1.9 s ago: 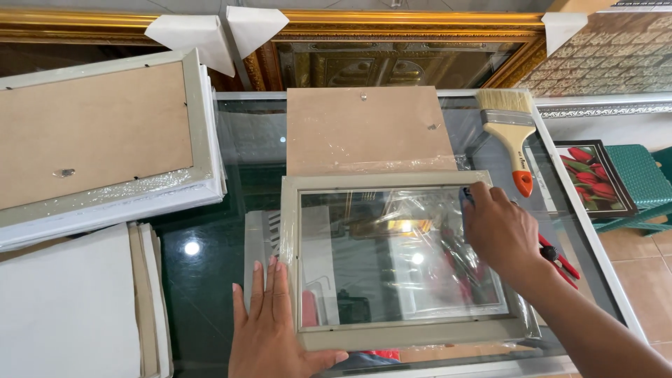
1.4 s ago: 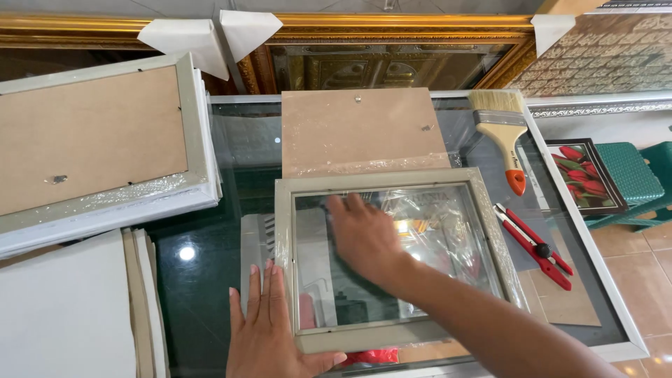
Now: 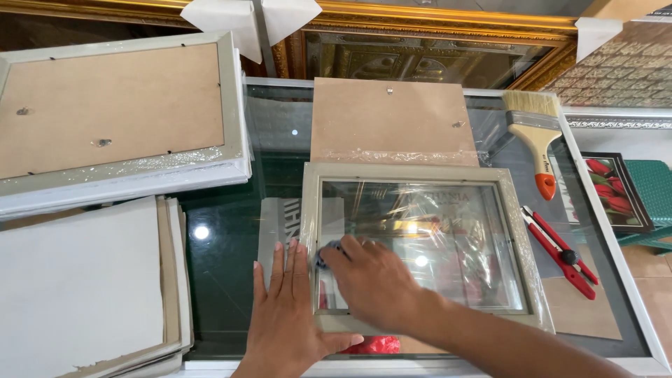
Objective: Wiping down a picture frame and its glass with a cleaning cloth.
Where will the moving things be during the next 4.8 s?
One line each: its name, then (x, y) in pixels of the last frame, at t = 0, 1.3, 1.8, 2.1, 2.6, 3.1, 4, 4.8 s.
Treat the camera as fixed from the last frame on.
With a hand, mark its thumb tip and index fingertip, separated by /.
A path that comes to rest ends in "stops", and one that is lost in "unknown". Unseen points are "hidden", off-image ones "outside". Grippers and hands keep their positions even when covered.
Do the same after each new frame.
blue cleaning cloth: (328, 254) (371, 304) (333, 190) (350, 192) (402, 189) (447, 189) (510, 194) (528, 319)
left hand: (362, 338)/(301, 249) (373, 283)/(375, 278) (330, 189)/(318, 184) (352, 191)/(340, 196) (400, 193)/(386, 188) (438, 196)/(428, 195) (494, 204)/(490, 200) (517, 303)/(519, 309)
right hand: (344, 272)/(326, 259) (389, 303)/(387, 298) (507, 185)/(510, 174) (510, 187)/(511, 192) (504, 191)/(503, 175) (505, 191)/(503, 176) (501, 191)/(501, 176) (508, 185)/(508, 178)

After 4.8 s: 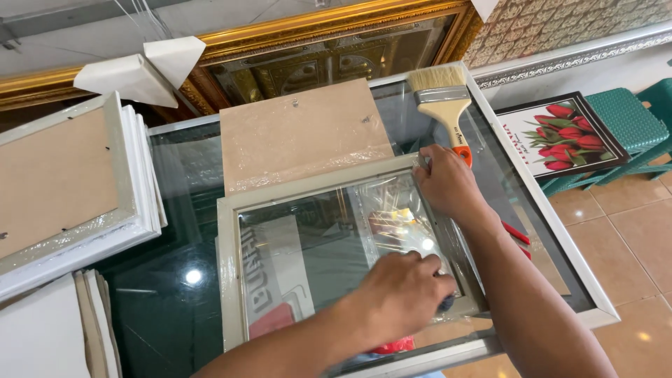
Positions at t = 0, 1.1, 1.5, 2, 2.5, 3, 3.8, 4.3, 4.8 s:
blue cleaning cloth: (445, 302) (365, 252) (412, 248) (229, 275) (345, 206) (378, 177) (232, 254) (392, 186) (270, 231)
left hand: (430, 289)/(439, 293) (285, 282)/(251, 223) (290, 364)/(220, 293) (308, 361)/(214, 300) (315, 360)/(224, 296) (299, 363)/(221, 297) (311, 359)/(211, 289) (309, 359)/(221, 289) (304, 359)/(225, 289)
right hand: (420, 168)/(424, 160) (353, 261)/(363, 236) (403, 255)/(416, 228) (226, 287)/(242, 272) (338, 218)/(355, 208) (377, 183)/(390, 172) (237, 259)/(226, 248) (398, 201)/(395, 176) (305, 255)/(282, 230)

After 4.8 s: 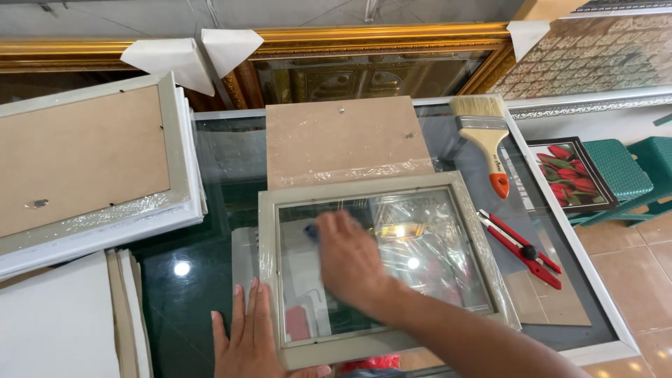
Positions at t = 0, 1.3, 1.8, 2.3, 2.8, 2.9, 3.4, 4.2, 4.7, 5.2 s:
blue cleaning cloth: (313, 231) (274, 261) (411, 238) (464, 255) (377, 272) (452, 264) (420, 225) (392, 267) (351, 281) (315, 270)
right hand: (349, 258)/(323, 231) (306, 278)/(289, 260) (413, 253)/(418, 236) (465, 273)/(473, 248) (389, 286)/(381, 260) (459, 277)/(456, 252) (440, 223)/(415, 212) (422, 274)/(388, 255) (392, 271)/(348, 267) (342, 276)/(311, 255)

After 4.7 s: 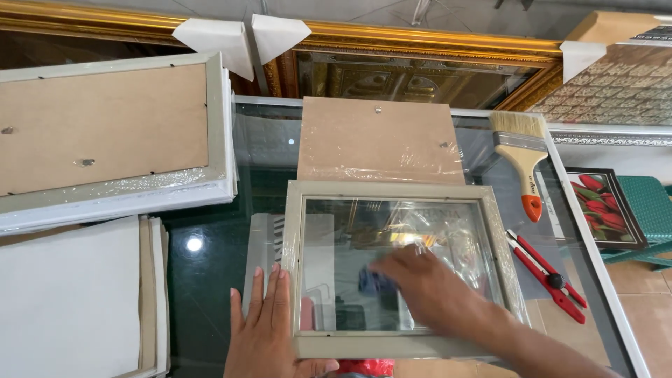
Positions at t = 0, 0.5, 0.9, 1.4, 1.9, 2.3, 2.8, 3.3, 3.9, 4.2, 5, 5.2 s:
blue cleaning cloth: (375, 281) (340, 265) (334, 323) (316, 274) (313, 202) (486, 211) (314, 270) (357, 252) (450, 238) (475, 328) (401, 252) (327, 294)
right hand: (417, 279)/(374, 268) (366, 275)/(339, 249) (369, 318)/(326, 313) (351, 278)/(311, 268) (337, 215)/(323, 199) (493, 222)/(491, 207) (335, 283)/(320, 267) (380, 269)/(366, 248) (471, 246)/(446, 224) (500, 328)/(464, 316) (408, 274)/(407, 239) (346, 300)/(327, 279)

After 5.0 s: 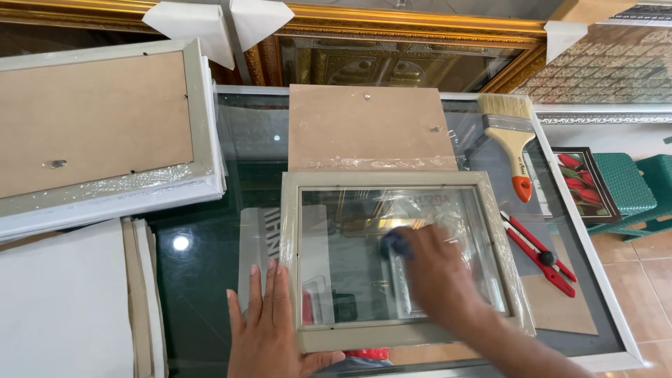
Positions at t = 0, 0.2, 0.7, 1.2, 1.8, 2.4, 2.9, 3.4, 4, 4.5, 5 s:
blue cleaning cloth: (396, 244) (324, 292) (331, 269) (421, 211) (303, 294) (355, 330) (306, 197) (368, 196) (435, 211) (491, 223) (507, 315)
left hand: (347, 355)/(278, 270) (345, 356)/(278, 269) (344, 354)/(276, 270) (343, 353)/(276, 271) (348, 350)/(275, 269) (372, 347)/(358, 301) (305, 205)/(292, 202) (373, 213)/(358, 211) (469, 212)/(457, 206) (490, 233)/(476, 225) (502, 317)/(511, 308)
right hand: (403, 266)/(401, 231) (344, 296)/(324, 277) (362, 290)/(337, 254) (412, 240)/(428, 200) (334, 295)/(305, 280) (363, 307)/(365, 300) (491, 185)/(495, 172) (487, 192)/(480, 182) (480, 195)/(479, 182) (481, 195)/(481, 176) (481, 196)/(485, 173)

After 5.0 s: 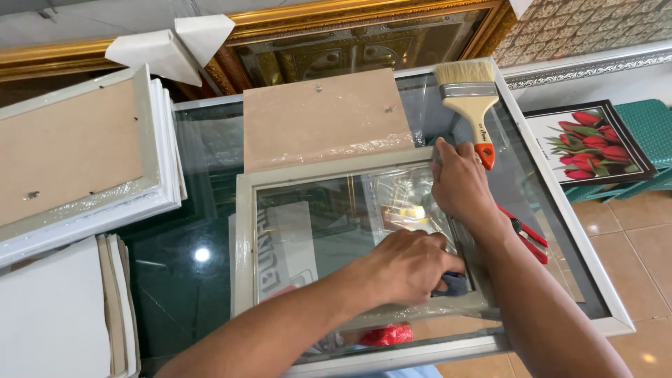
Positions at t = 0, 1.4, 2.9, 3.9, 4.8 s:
blue cleaning cloth: (453, 282) (401, 235) (405, 176) (250, 299) (409, 172)
left hand: (445, 285)/(459, 275) (274, 335)/(209, 254) (313, 341)/(235, 269) (314, 337)/(226, 267) (313, 341)/(241, 267)
right hand: (435, 166)/(440, 141) (397, 229)/(397, 195) (412, 192)/(417, 174) (280, 308)/(247, 291) (431, 178)/(409, 160)

